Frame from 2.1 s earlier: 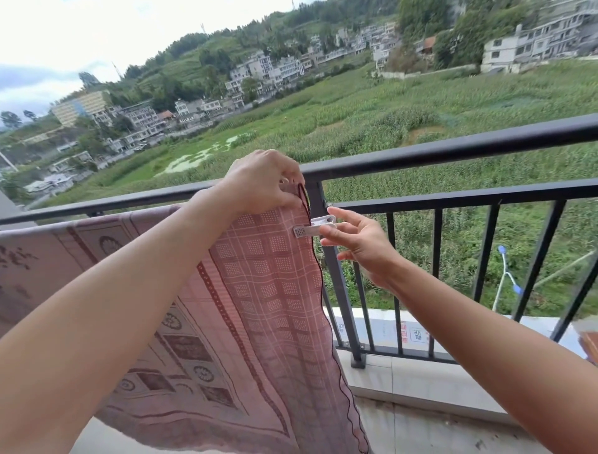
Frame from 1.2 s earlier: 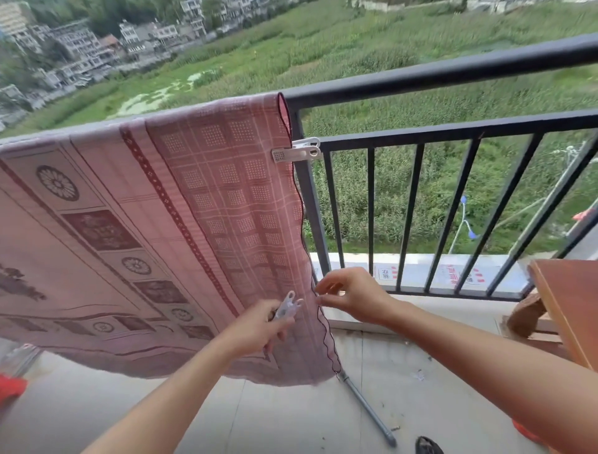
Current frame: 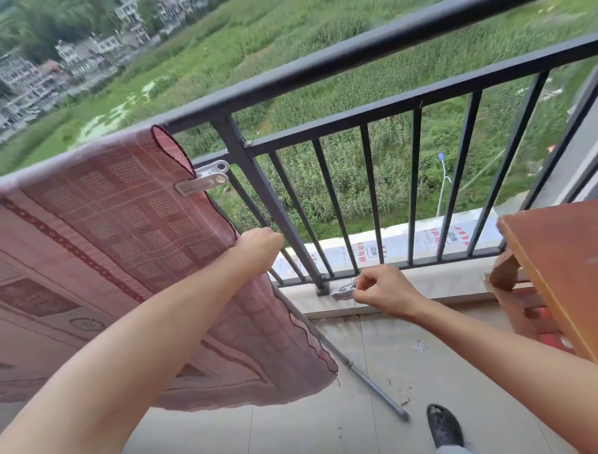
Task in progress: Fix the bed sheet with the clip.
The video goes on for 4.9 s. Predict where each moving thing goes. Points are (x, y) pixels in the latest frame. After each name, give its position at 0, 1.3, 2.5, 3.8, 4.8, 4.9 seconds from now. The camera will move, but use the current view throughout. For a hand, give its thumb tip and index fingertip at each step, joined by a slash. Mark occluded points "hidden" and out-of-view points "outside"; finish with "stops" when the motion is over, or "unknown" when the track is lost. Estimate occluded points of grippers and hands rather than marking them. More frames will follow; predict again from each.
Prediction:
pink patterned bed sheet: (112, 276) (170, 264) (169, 259) (106, 249) stops
silver clothes clip: (344, 292) (331, 305) (300, 291) stops
silver clothes clip: hidden hidden hidden outside outside (596, 433)
silver clothes clip: hidden hidden hidden outside (528, 428) (483, 441)
left hand: (260, 246)/(269, 254) (282, 273)/(288, 278) (302, 255)/(307, 249) outside (529, 432)/(522, 411) (470, 437)/(462, 414)
right hand: (356, 296)/(361, 296) (336, 311)/(341, 309) (342, 316)/(348, 293) outside outside (597, 435)/(572, 399)

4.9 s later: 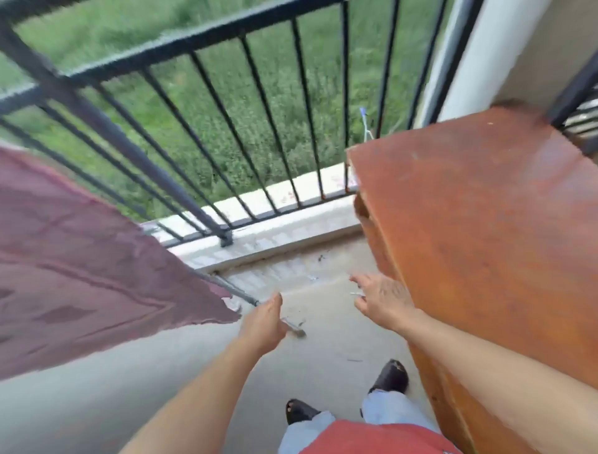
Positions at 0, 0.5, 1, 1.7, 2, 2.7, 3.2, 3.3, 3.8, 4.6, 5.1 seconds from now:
pink patterned bed sheet: (79, 271) (79, 271) (79, 271) (79, 271) (79, 271) (79, 271) (79, 271) (79, 271) outside outside outside
silver clothes clip: (358, 294) hidden hidden hidden hidden outside outside outside outside outside outside
silver clothes clip: (293, 320) (122, 412) outside outside outside outside outside outside outside outside outside
left hand: (278, 319)/(276, 304) (72, 447)/(68, 435) outside outside outside outside outside outside outside outside outside
right hand: (357, 294)/(349, 275) (139, 362)/(130, 349) outside outside outside outside outside outside outside outside outside

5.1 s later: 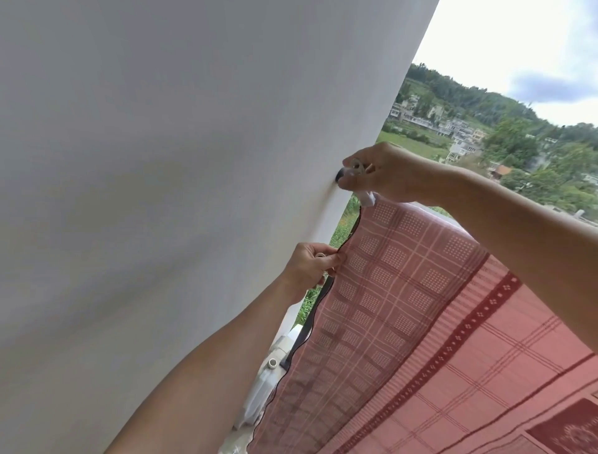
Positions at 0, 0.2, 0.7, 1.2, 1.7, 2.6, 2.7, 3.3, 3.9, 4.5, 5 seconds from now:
pink patterned bed sheet: (448, 346) (441, 345) (438, 346) (433, 361) (433, 361) (438, 346) (437, 345) (420, 333) (419, 333) (429, 336) (421, 335)
silver clothes clip: (363, 186) (343, 211) (349, 243) stops
silver clothes clip: (320, 256) (318, 257) (314, 254) (282, 282) (273, 358) (365, 381) (362, 377) (344, 343) (344, 337) (352, 339) (346, 341)
left hand: (343, 256)/(343, 259) (343, 255)/(341, 258) (338, 255)/(334, 254) (291, 295)/(289, 275) (278, 375)/(274, 378) (308, 346)/(323, 348) (307, 343)/(318, 343) (326, 330)/(333, 334) (331, 328)/(330, 325) (325, 320)/(319, 321) (330, 304)/(335, 305)
right hand: (339, 185)/(356, 186) (328, 216)/(332, 202) (334, 235)/(343, 226) (321, 212)/(332, 189) (311, 321)/(311, 313) (366, 373)/(378, 378) (362, 368)/(375, 373) (342, 338)/(348, 338) (342, 333)/(347, 334) (350, 335)/(356, 338) (342, 337)/(348, 340)

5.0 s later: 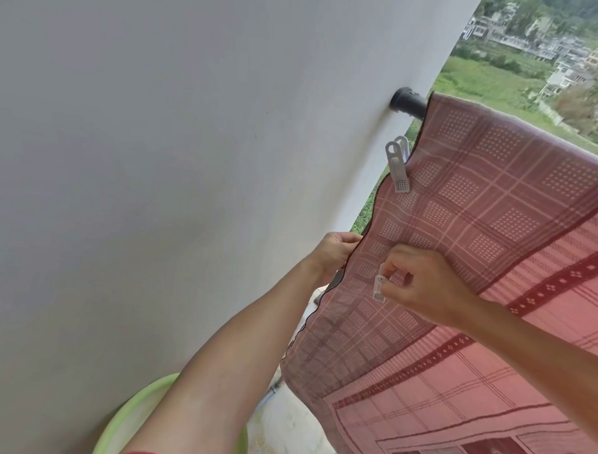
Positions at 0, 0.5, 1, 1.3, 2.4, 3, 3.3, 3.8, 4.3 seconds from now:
pink patterned bed sheet: (477, 290) (482, 291) (476, 299) (469, 300) (430, 311) (447, 321) (476, 317) stops
silver clothes clip: (379, 286) (379, 272) (353, 254) (347, 262) (324, 277) (329, 286) (331, 284) (331, 284) hidden
left hand: (366, 246)/(372, 248) (334, 266)/(338, 275) (342, 288)/(334, 294) (334, 288)/(328, 293) (327, 289)/(325, 300) (319, 295)/(318, 303) (280, 312)/(283, 313) (338, 343)/(336, 352) outside
right hand: (376, 282)/(382, 285) (373, 275)/(381, 279) (349, 253)/(357, 254) (342, 258)/(349, 258) (322, 261)/(318, 267) (329, 280)/(323, 266) (329, 283)/(328, 275) (447, 381)/(438, 353) outside

